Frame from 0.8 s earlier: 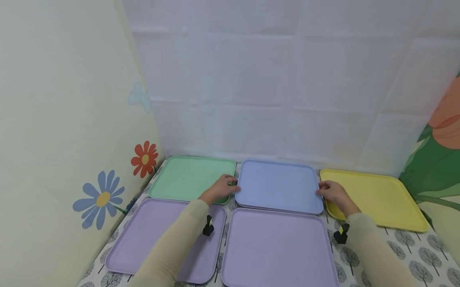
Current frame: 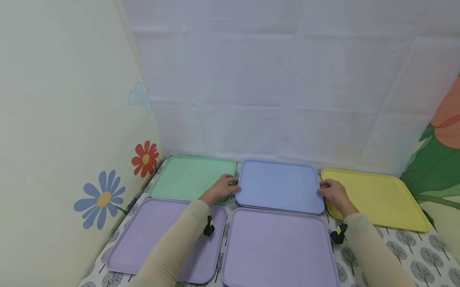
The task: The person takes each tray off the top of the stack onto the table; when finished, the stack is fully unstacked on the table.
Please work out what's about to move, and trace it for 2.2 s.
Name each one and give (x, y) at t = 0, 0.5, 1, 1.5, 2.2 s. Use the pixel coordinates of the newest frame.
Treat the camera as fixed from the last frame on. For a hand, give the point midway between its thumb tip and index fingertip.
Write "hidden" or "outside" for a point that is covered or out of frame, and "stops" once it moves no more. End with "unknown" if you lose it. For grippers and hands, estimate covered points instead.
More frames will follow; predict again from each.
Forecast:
blue tray: (280, 186) (280, 185) (281, 183) (282, 184) (290, 185)
right hand: (303, 188) (303, 185) (303, 181) (304, 182) (313, 182)

